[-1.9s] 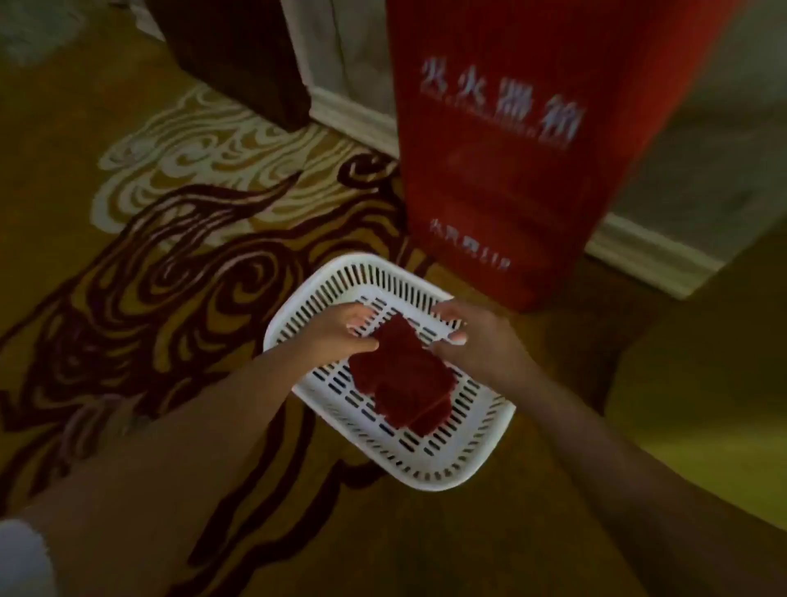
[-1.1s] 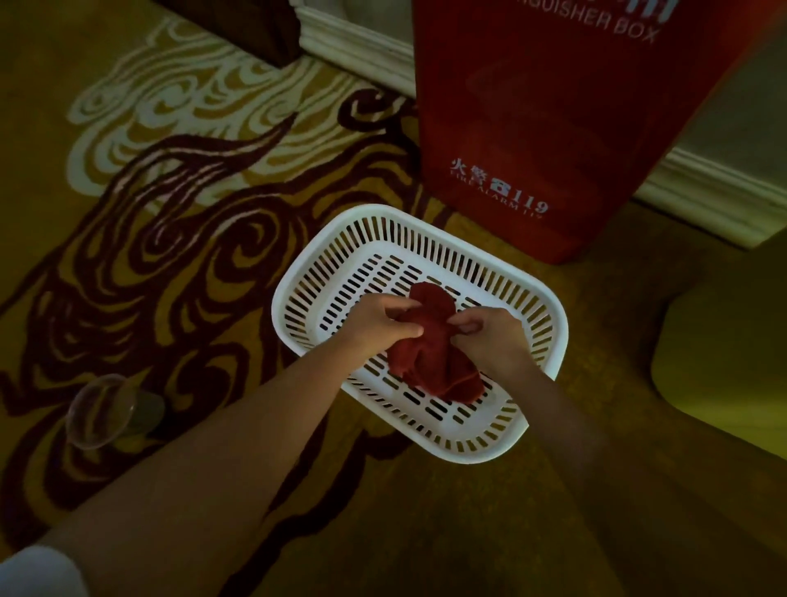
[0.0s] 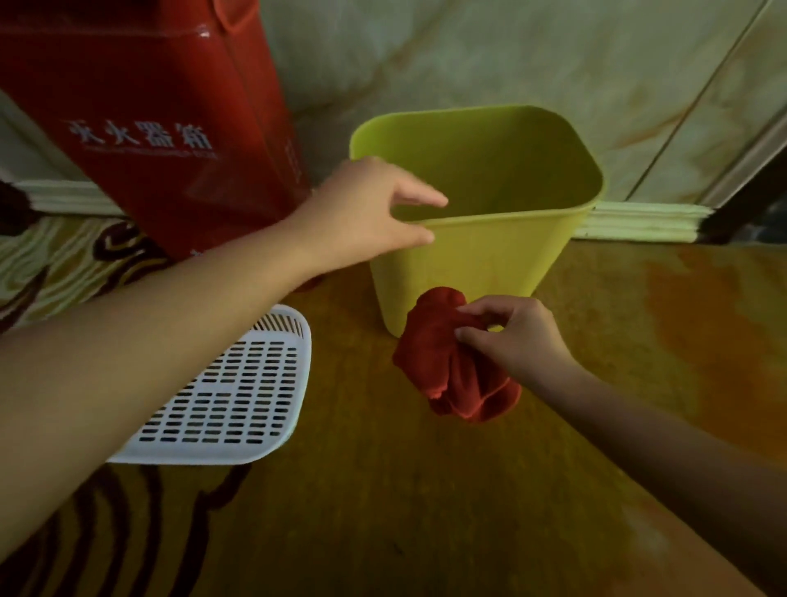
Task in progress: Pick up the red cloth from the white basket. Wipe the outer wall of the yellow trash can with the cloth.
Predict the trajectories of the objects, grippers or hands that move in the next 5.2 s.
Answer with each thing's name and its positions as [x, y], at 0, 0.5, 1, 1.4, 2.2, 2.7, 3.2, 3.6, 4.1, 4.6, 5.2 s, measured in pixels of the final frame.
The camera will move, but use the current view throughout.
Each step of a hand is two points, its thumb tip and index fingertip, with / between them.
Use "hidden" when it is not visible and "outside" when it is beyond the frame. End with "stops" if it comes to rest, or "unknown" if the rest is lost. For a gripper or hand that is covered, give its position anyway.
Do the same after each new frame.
red cloth: [451, 357] [513, 355] [612, 228] [469, 201] [472, 259] [520, 283] [514, 236] [553, 202] [599, 249] [567, 170] [554, 146]
yellow trash can: [473, 222] [465, 223] [444, 254] [418, 258] [417, 226] [413, 241] [428, 232] [444, 228] [485, 216] [483, 201] [474, 195]
left hand: [434, 238]/[451, 191] [456, 227]/[466, 214] [460, 184]/[465, 171] [409, 173]/[410, 163] [384, 147]/[396, 139] [397, 139]/[396, 137] [415, 181]/[436, 160] [501, 102]/[506, 109] [465, 152]/[434, 159] [482, 124]/[466, 131] [470, 112]/[453, 126]
right hand: [454, 330]/[451, 314] [512, 325]/[518, 309] [628, 197]/[651, 166] [450, 230]/[478, 170] [419, 279]/[440, 226] [491, 274]/[512, 248] [504, 203]/[513, 186] [529, 192]/[542, 152] [564, 247]/[598, 209] [520, 168]/[541, 121] [506, 128]/[512, 92]

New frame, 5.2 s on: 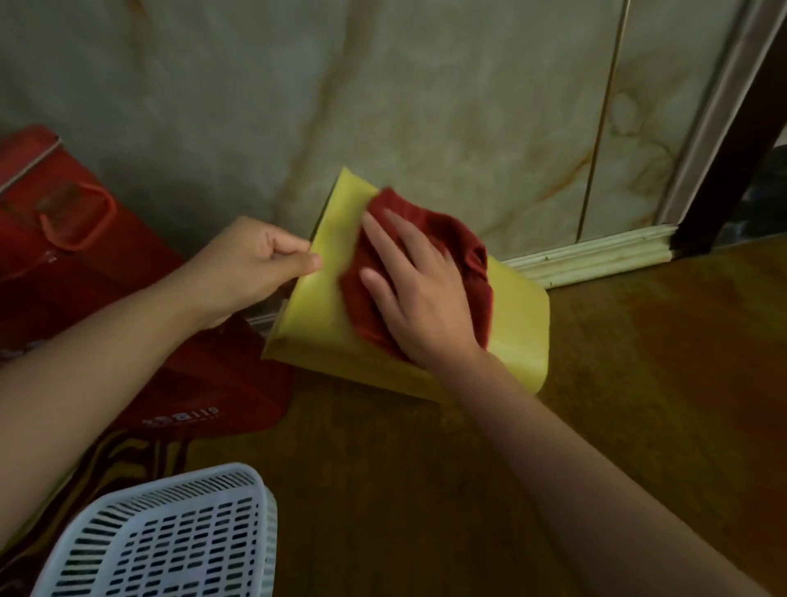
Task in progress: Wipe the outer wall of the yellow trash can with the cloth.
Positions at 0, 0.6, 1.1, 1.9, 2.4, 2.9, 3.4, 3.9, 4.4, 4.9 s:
red cloth: [418, 271] [498, 324] [420, 316] [462, 453] [441, 379] [432, 355] [451, 345] [539, 408] [477, 302] [453, 296]
yellow trash can: [393, 302] [385, 311] [338, 392] [347, 373] [336, 381] [352, 370] [387, 350] [410, 341] [400, 310] [388, 305]
left hand: [324, 256]/[322, 266] [353, 297]/[352, 309] [371, 277]/[385, 268] [232, 371]/[267, 343] [236, 358]/[262, 338] [251, 379]/[277, 354] [370, 264]/[379, 250] [380, 274]/[362, 305] [386, 239]/[385, 261] [370, 228]/[374, 245]
right hand: [363, 265]/[367, 220] [501, 270]/[499, 264] [399, 288]/[410, 250] [404, 458]/[433, 408] [409, 368]/[427, 321] [407, 326]/[416, 286] [434, 326]/[445, 265] [553, 383]/[541, 347] [437, 307]/[443, 249] [414, 284]/[418, 236]

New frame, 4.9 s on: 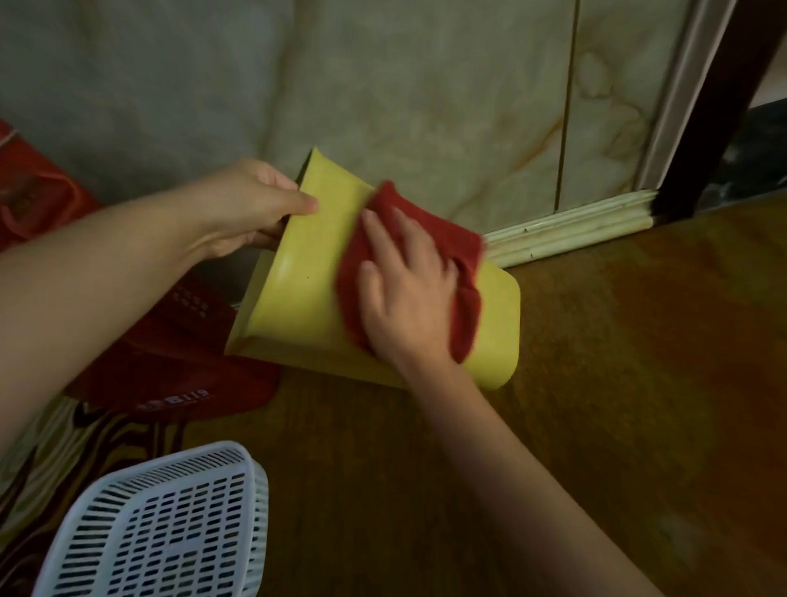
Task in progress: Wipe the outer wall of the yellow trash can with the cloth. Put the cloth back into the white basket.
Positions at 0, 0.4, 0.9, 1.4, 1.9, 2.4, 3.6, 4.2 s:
red cloth: [408, 268] [476, 309] [430, 315] [490, 345] [469, 403] [390, 463] [99, 558] [172, 550]
yellow trash can: [363, 283] [355, 284] [348, 277] [400, 274] [414, 293] stops
left hand: [323, 204]/[327, 221] [279, 331]/[299, 314] [351, 258]/[351, 251] [345, 300]/[343, 297] [327, 360]/[324, 309] [353, 466]/[347, 413] [49, 574]/[58, 538] [139, 557]/[140, 539]
right hand: [367, 258]/[372, 210] [468, 275]/[470, 249] [430, 325]/[449, 261] [489, 349]/[513, 297] [471, 421]/[478, 366] [385, 459]/[391, 395] [101, 525]/[79, 504] [182, 522]/[177, 500]

